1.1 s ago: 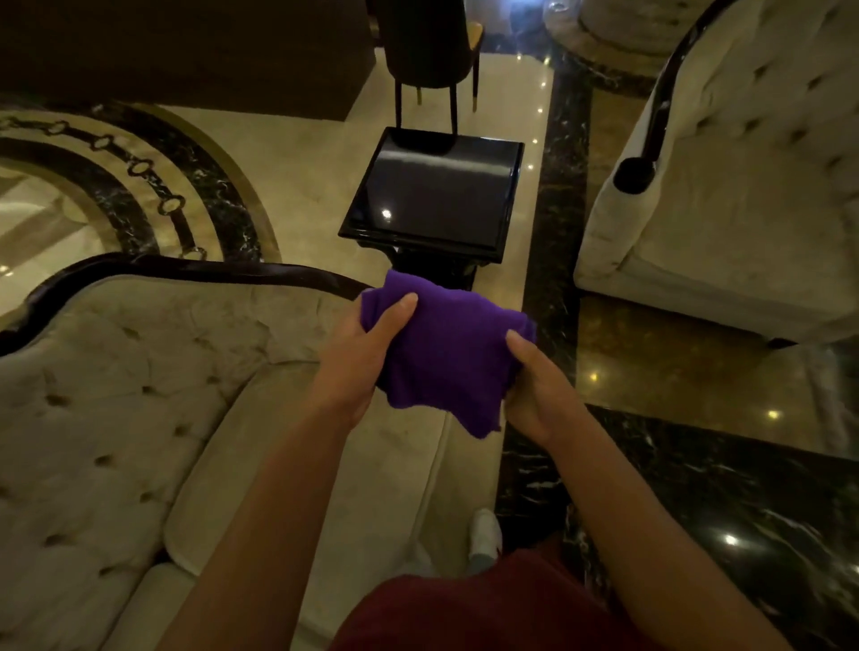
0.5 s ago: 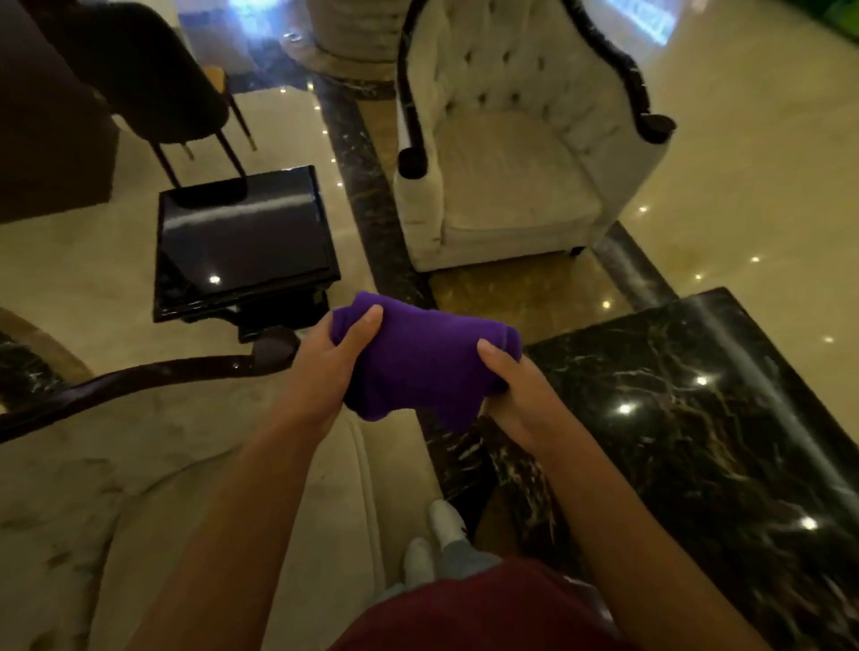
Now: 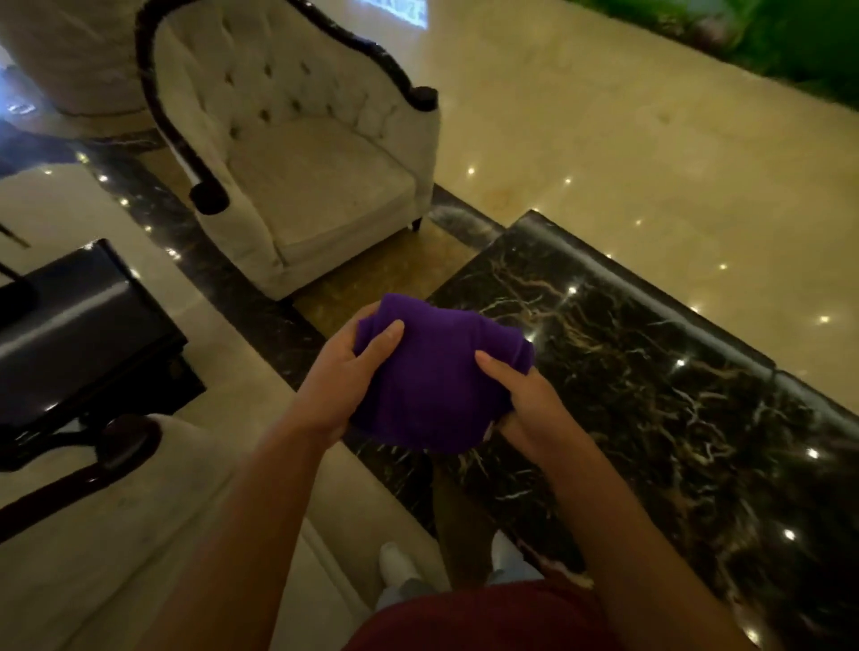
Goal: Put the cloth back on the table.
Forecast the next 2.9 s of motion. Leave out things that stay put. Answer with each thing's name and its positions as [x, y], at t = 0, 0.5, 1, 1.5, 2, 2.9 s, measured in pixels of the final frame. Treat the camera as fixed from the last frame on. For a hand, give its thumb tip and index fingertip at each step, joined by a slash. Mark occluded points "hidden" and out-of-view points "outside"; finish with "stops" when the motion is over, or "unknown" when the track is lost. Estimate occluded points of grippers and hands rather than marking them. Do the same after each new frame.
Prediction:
folded purple cloth: [436, 375] [730, 455] outside outside outside outside
left hand: [407, 321]/[405, 299] [739, 437]/[697, 378] outside outside outside outside
right hand: [472, 356]/[472, 335] [764, 441]/[738, 408] outside outside outside outside

